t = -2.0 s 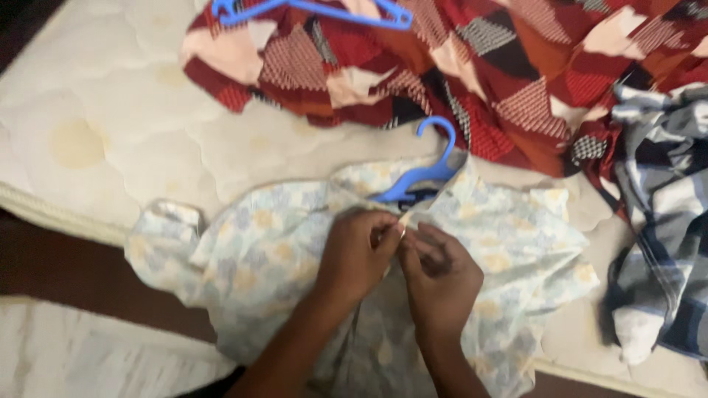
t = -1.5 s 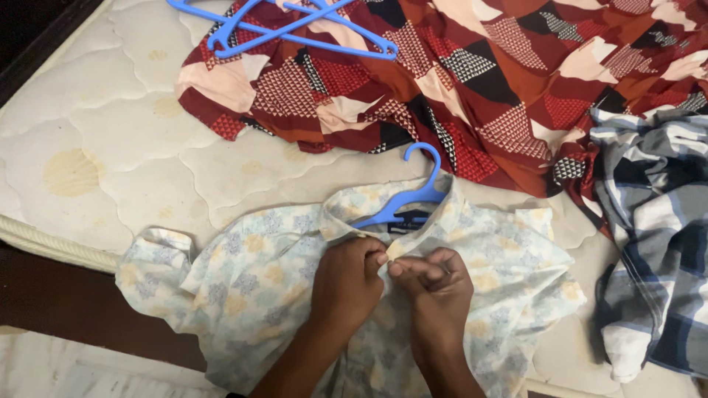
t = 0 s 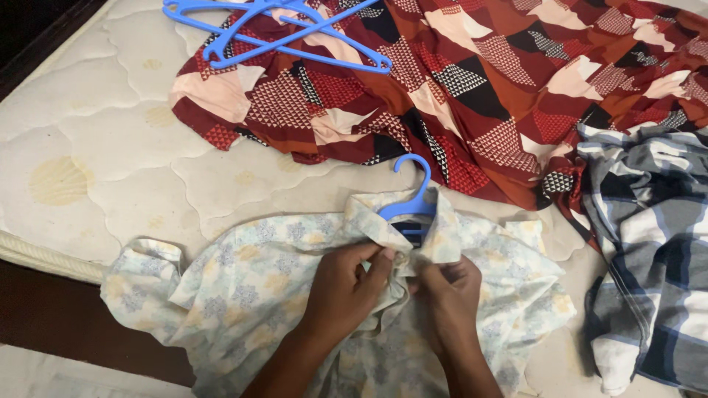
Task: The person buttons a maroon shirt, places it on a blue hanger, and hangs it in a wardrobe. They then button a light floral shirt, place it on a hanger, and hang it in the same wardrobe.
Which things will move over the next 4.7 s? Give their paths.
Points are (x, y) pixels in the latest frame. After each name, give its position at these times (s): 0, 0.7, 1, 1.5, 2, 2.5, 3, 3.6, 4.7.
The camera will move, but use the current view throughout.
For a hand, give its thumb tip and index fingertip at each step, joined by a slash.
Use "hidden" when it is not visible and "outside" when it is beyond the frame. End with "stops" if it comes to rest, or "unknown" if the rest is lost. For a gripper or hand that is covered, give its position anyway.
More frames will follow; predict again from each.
light floral shirt: (382, 332) (380, 335) (381, 336) (380, 338) (380, 338) (382, 340) (384, 331) (387, 333) outside
right hand: (421, 261)/(416, 260) (407, 262)/(402, 267) (404, 266)/(397, 260) (401, 269)/(397, 259) (402, 271)/(394, 262) (400, 268)/(395, 260) (403, 261)/(421, 252) (407, 261)/(415, 251) outside

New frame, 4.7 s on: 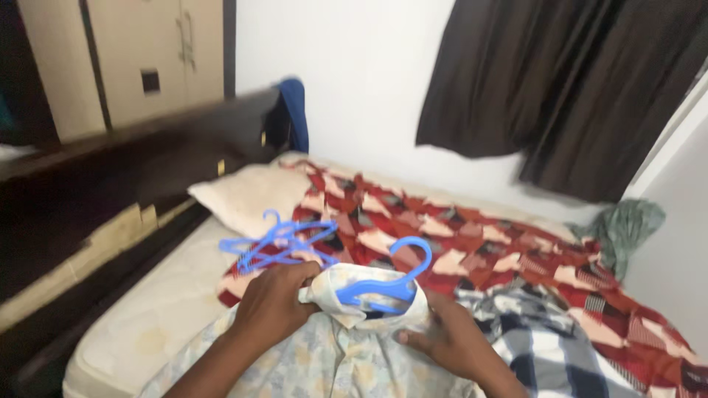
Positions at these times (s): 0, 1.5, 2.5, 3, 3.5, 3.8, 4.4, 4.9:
light floral shirt: (337, 365) (255, 236) outside hidden hidden hidden hidden hidden
blue plastic hanger: (387, 287) (300, 100) outside hidden hidden hidden hidden hidden
left hand: (325, 303)/(321, 280) (175, 132)/(156, 115) unknown
right hand: (404, 339)/(407, 296) (422, 209)/(411, 200) outside unknown

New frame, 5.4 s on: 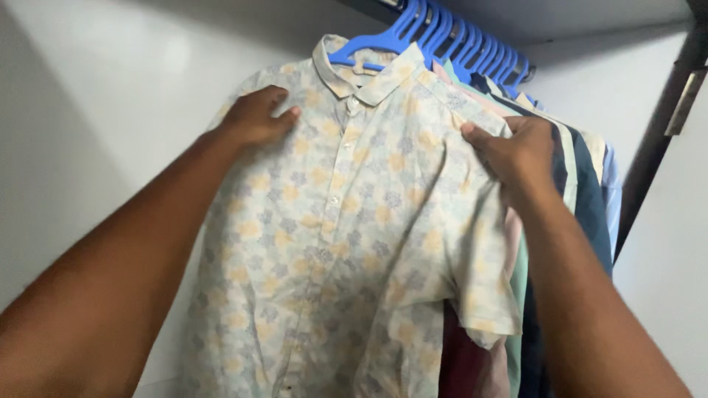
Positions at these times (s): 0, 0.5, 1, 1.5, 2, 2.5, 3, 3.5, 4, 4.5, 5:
light floral shirt: (343, 232) (357, 265) (357, 265) (357, 265) hidden hidden hidden hidden hidden hidden hidden
left hand: (297, 116)/(284, 93) (309, 208)/(272, 167) (489, 397)/(420, 334) outside unknown
right hand: (465, 133)/(478, 136) (520, 209)/(561, 175) (556, 396)/(580, 372) outside unknown

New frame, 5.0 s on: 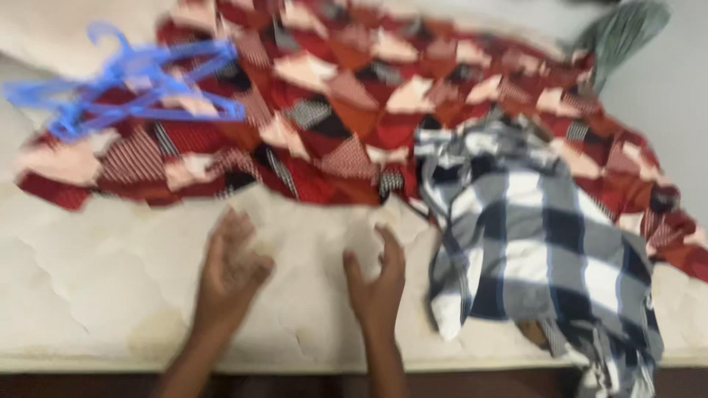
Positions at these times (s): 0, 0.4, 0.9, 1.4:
grey and white plaid shirt: (537, 243) (537, 243) (505, 267) (416, 298)
left hand: (272, 270)/(234, 220) (225, 240)/(193, 210) (211, 251)/(191, 221) (236, 266)/(243, 251)
right hand: (349, 261)/(380, 233) (424, 264)/(454, 244) (368, 259)/(387, 249) (212, 354)/(212, 351)

